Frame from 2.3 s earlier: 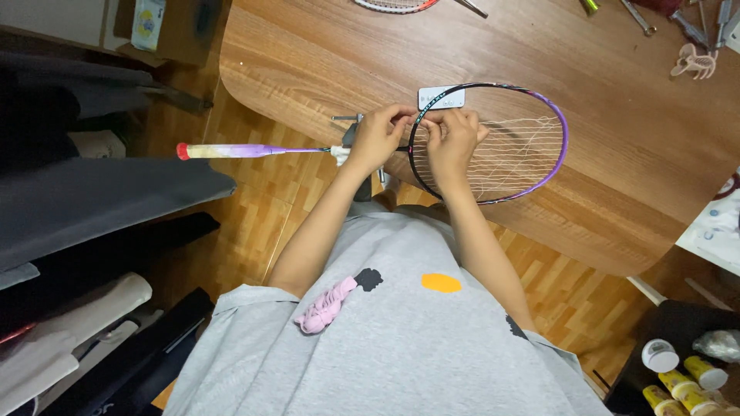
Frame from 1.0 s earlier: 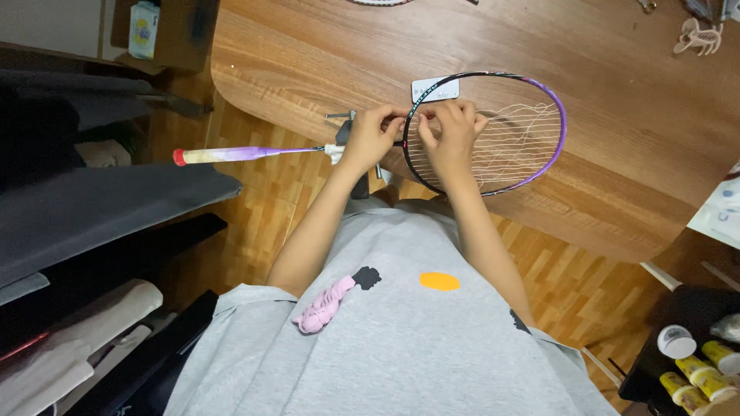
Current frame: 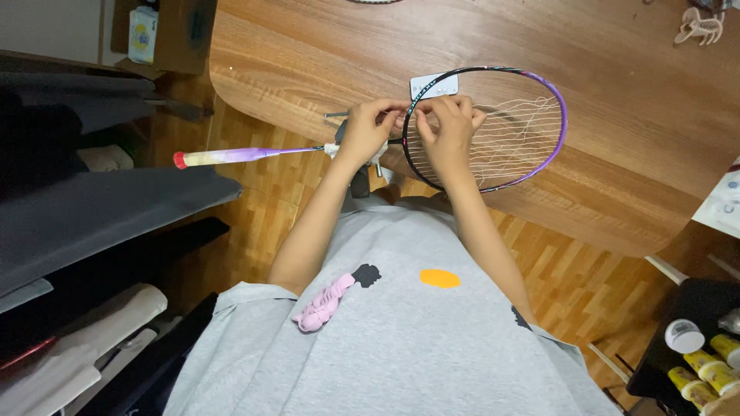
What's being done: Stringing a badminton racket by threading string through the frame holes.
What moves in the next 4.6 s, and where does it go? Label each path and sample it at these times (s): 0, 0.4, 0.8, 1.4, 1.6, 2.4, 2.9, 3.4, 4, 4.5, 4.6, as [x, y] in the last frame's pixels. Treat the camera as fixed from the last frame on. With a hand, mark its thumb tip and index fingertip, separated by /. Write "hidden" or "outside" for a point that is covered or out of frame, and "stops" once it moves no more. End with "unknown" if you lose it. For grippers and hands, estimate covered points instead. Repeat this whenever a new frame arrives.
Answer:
white badminton string: [491, 120] [493, 120] [494, 121] [494, 121] [494, 121] [492, 121] [484, 120] [446, 117] [435, 126] [426, 118] [375, 118]
left hand: [397, 111]/[406, 102] [397, 110]/[403, 99] [398, 110]/[407, 101] [397, 109]/[405, 98] [396, 112]/[408, 103] [405, 108]/[406, 98] [364, 85]/[371, 91] [233, 121]/[223, 118] [254, 155]/[263, 144] [183, 169]/[190, 154] [101, 190]/[111, 174]
right hand: [416, 115]/[419, 109] [417, 114]/[420, 110] [418, 113]/[421, 110] [418, 113]/[421, 111] [418, 114]/[423, 111] [417, 113]/[420, 111] [416, 119]/[422, 111] [402, 114]/[385, 128] [308, 236]/[302, 238] [387, 117]/[370, 116] [416, 95]/[405, 92]

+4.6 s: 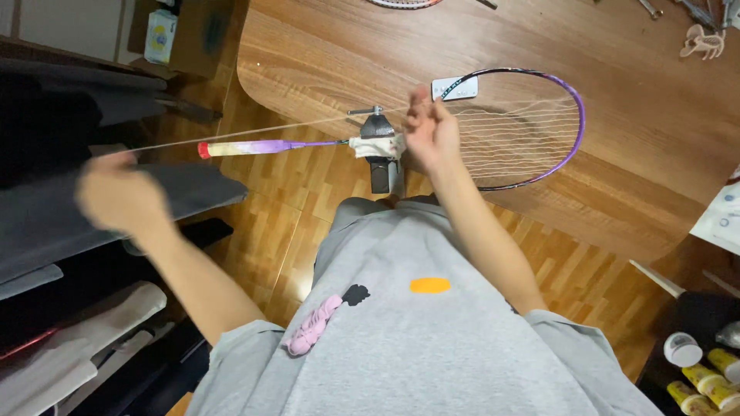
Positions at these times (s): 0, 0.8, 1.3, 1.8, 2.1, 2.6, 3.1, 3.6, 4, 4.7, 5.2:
white badminton string: [387, 112] [352, 117] [415, 118] [424, 121] [417, 125] [348, 146] [405, 124] [340, 158] [403, 132] [399, 131] [382, 129]
left hand: [116, 174]/[127, 159] [125, 177]/[131, 163] [348, 215]/[352, 221] [126, 205]/[136, 200] [358, 207]/[361, 215] [165, 212]/[176, 206] [308, 175]/[314, 170] [190, 231]/[195, 230] [334, 204]/[347, 202] [321, 186]/[331, 191] [273, 191]/[268, 188]
right hand: [427, 92]/[417, 89] [410, 105]/[396, 104] [297, 262]/[302, 269] [383, 126]/[383, 125] [318, 263]/[307, 265] [393, 122]/[400, 115] [334, 209]/[319, 177] [393, 121]/[387, 123] [319, 244]/[313, 244] [330, 214]/[326, 215] [354, 198]/[339, 184]

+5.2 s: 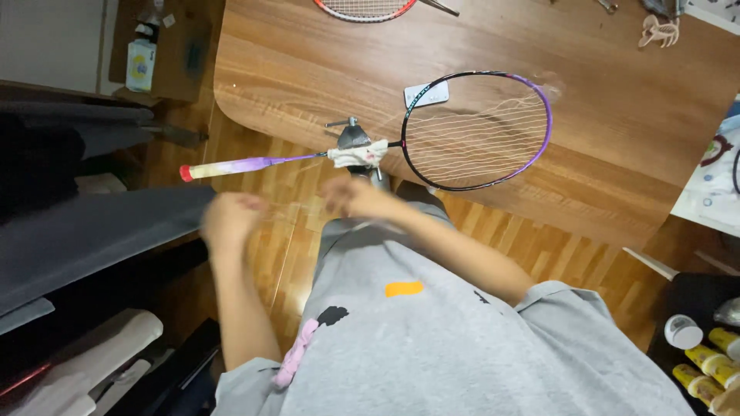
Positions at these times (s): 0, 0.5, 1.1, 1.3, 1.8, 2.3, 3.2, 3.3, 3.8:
white badminton string: [364, 139] [285, 175] [351, 160] [296, 176] [292, 175] [281, 117] [401, 111] stops
left hand: [259, 206]/[254, 203] [182, 242]/[183, 246] [269, 243]/[278, 227] [180, 263]/[182, 248] [61, 283]/[74, 281] outside [419, 97]/[418, 98] stops
right hand: [340, 208]/[324, 195] [357, 119]/[343, 123] [295, 263]/[287, 261] [335, 167]/[328, 173] [365, 129]/[365, 136] [370, 125]/[371, 127] stops

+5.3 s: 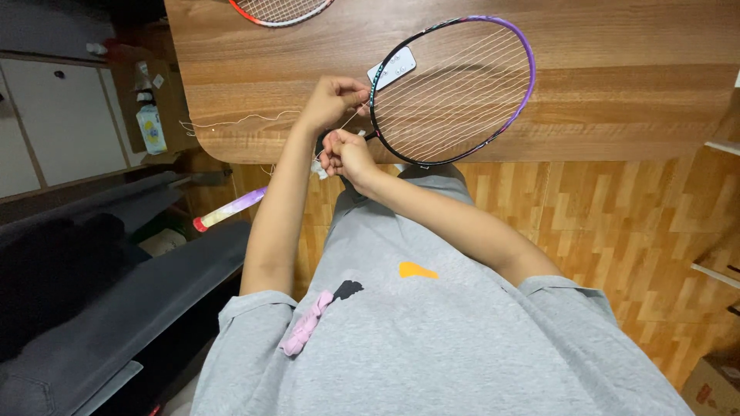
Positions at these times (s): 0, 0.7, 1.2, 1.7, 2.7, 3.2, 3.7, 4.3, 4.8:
white badminton string: [349, 119] [351, 120] [286, 113] [291, 117] [344, 126] stops
left hand: [367, 94]/[371, 94] [367, 96]/[368, 88] [367, 110]/[377, 97] [360, 104]/[365, 92] [470, 54]/[476, 41] [470, 50]/[467, 38] [469, 48]/[466, 37] [474, 49]/[464, 41] [481, 42]/[468, 39]
right hand: [330, 133]/[329, 148] [330, 136]/[329, 150] [334, 143]/[325, 153] [327, 145]/[325, 156] [322, 155]/[329, 165] stops

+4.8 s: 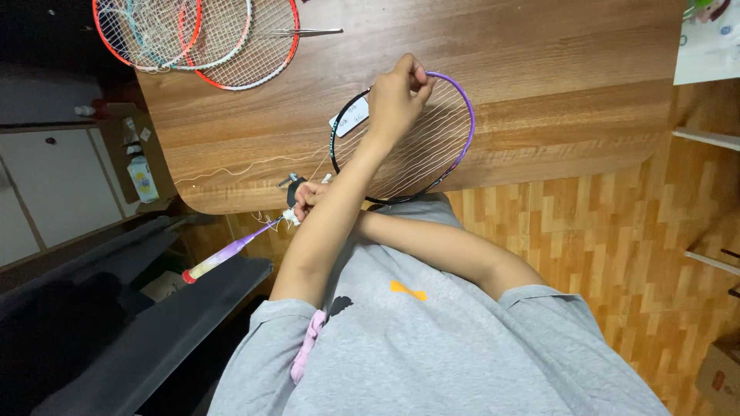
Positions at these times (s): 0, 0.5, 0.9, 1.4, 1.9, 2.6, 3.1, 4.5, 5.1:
white badminton string: [319, 163] [321, 161] [326, 157] [317, 142] [439, 70] [475, 74] [448, 76] [453, 73] [443, 56]
left hand: [432, 79]/[419, 78] [440, 75]/[436, 65] [450, 73]/[443, 76] [418, 98]/[419, 88] [468, 130]/[469, 122] [531, 76]/[543, 80] [541, 100]/[547, 98] [495, 97]/[495, 103] [454, 57]/[465, 65]
right hand: [302, 197]/[303, 202] [300, 192]/[301, 200] [310, 184]/[307, 195] [425, 162]/[411, 157] [478, 43]/[467, 43] [565, 51]/[553, 52] [509, 60]/[497, 63] outside outside

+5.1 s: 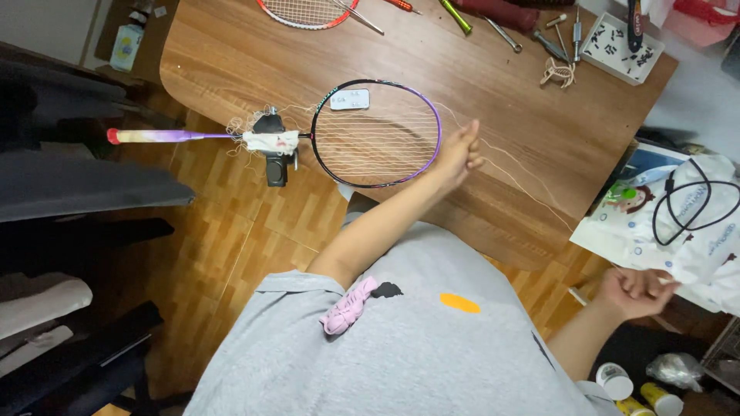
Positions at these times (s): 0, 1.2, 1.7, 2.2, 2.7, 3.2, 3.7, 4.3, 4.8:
white badminton string: [462, 118] [295, 111] [289, 108] [295, 115] [326, 114] [190, 13] [244, 77] [264, 81] [255, 86]
left hand: [473, 123]/[476, 135] [451, 190]/[458, 176] [422, 181]/[438, 180] [389, 152]/[393, 137] [327, 129]/[341, 114] outside unknown
right hand: [680, 283]/[671, 278] [463, 157]/[468, 148] [428, 197]/[430, 190] [462, 143]/[459, 143] [467, 108]/[463, 111] [483, 109]/[479, 110] [543, 114]/[556, 106] [498, 111]/[496, 101] [603, 181]/[617, 184]

